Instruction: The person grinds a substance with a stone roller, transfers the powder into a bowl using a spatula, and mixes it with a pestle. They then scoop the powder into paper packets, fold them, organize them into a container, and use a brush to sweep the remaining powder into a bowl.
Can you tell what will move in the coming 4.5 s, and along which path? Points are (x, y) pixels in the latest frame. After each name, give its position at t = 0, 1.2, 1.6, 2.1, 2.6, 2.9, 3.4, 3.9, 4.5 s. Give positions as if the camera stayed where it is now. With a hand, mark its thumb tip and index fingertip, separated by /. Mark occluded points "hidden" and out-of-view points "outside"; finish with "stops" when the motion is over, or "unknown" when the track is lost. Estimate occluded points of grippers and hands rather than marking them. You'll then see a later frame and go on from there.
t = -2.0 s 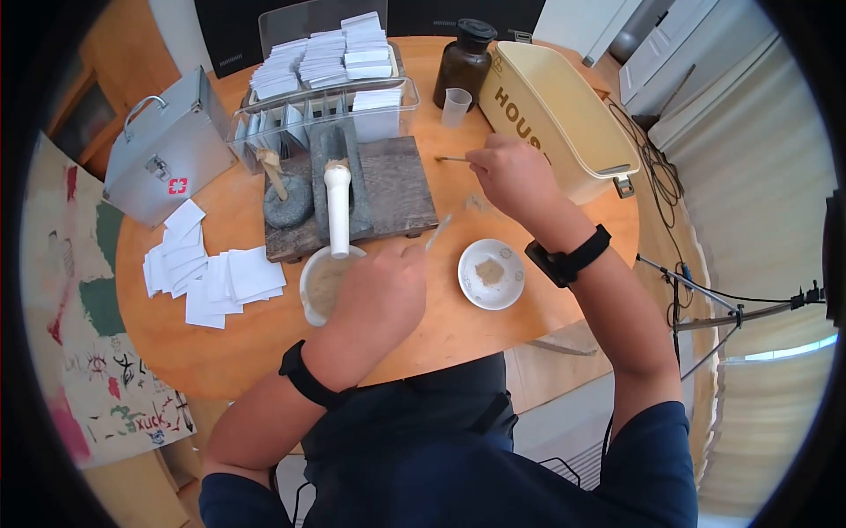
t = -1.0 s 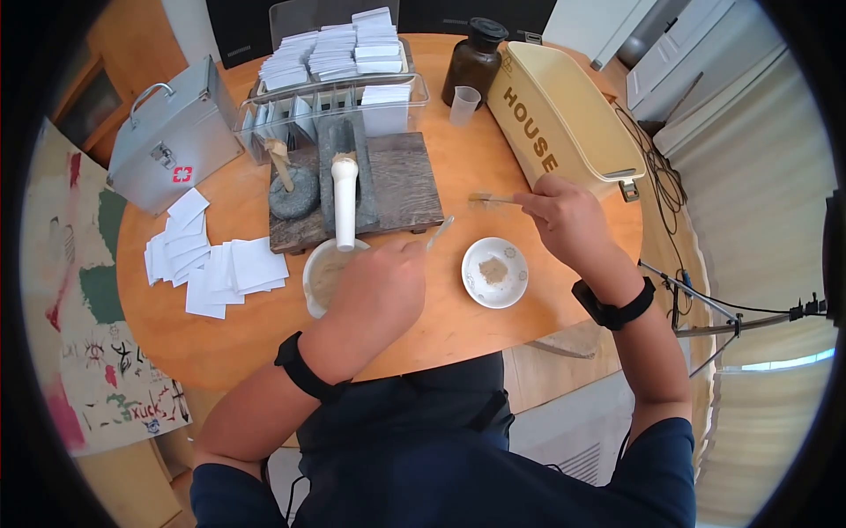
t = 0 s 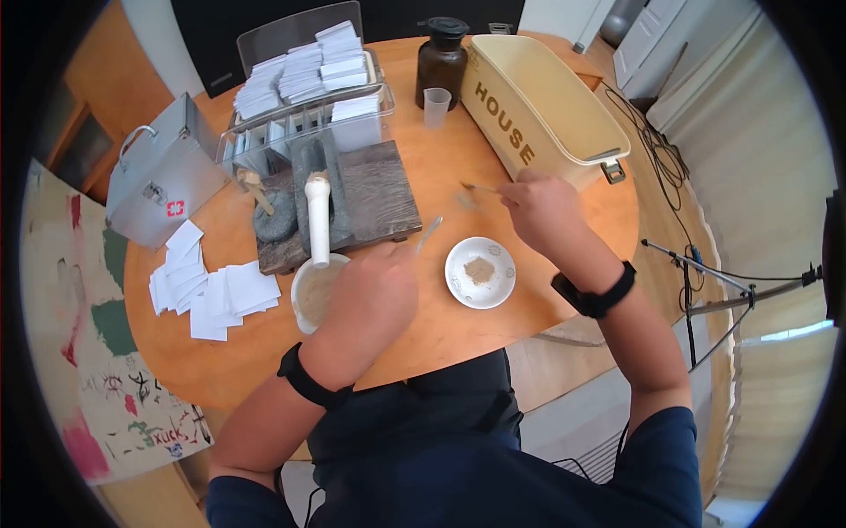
small wooden-handled brush: (496, 190) (514, 193) (505, 202) (516, 204) (542, 219) (521, 226) (526, 222) (522, 230) (503, 221)
thin metal spatula: (423, 239) hidden (428, 234) (427, 238) (423, 237) (429, 239) (442, 221) (445, 206) (450, 214)
right hand: (512, 199)/(513, 202) (525, 201)/(524, 203) (521, 207)/(520, 209) (528, 210)/(527, 212) (562, 227)/(560, 218) (540, 237)/(536, 227) (544, 234)/(539, 224) (540, 239)/(536, 236) (518, 229)/(514, 231)

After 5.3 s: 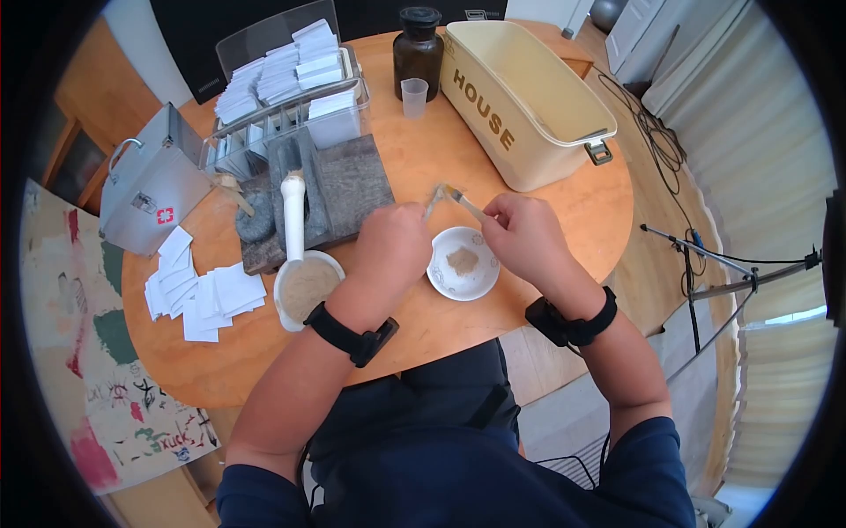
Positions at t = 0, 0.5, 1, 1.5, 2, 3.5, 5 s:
small wooden-handled brush: (476, 211) (516, 250) (505, 281) (506, 279) (509, 216) (496, 218) (468, 211)
thin metal spatula: (430, 206) (426, 238) (428, 279) (426, 275) (415, 201) (424, 205) (424, 209)
left hand: (419, 221)/(419, 220) (412, 248)/(416, 240) (405, 312)/(416, 287) (399, 314)/(410, 290) (402, 232)/(403, 232) (412, 234)/(412, 235) (416, 230)/(412, 234)
right hand: (489, 219)/(490, 220) (540, 270)/(537, 268) (529, 303)/(527, 295) (529, 302)/(530, 292) (525, 229)/(524, 225) (515, 223)/(512, 225) (485, 218)/(484, 219)

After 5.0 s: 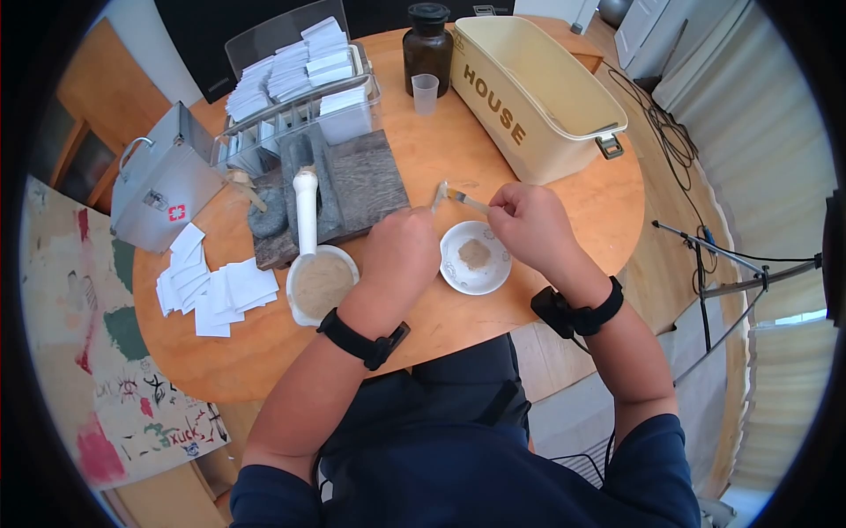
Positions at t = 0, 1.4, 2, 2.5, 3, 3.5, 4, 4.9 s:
small wooden-handled brush: (480, 206) (523, 277) (487, 176) (484, 180) (482, 197) (498, 190) (501, 196) (474, 201)
thin metal spatula: (436, 203) (438, 274) (409, 222) (415, 209) (419, 219) (423, 198) (436, 196) (439, 201)
left hand: (428, 225)/(424, 228) (411, 303)/(416, 296) (390, 242)/(386, 243) (405, 226)/(397, 230) (411, 234)/(402, 238) (419, 224)/(417, 226) (422, 221)/(421, 224) (430, 222)/(427, 222)
right hand: (497, 212)/(496, 213) (545, 299)/(543, 292) (509, 187)/(515, 192) (511, 195)/(515, 197) (506, 204)/(507, 208) (520, 197)/(520, 200) (525, 205)/(521, 208) (488, 208)/(488, 209)

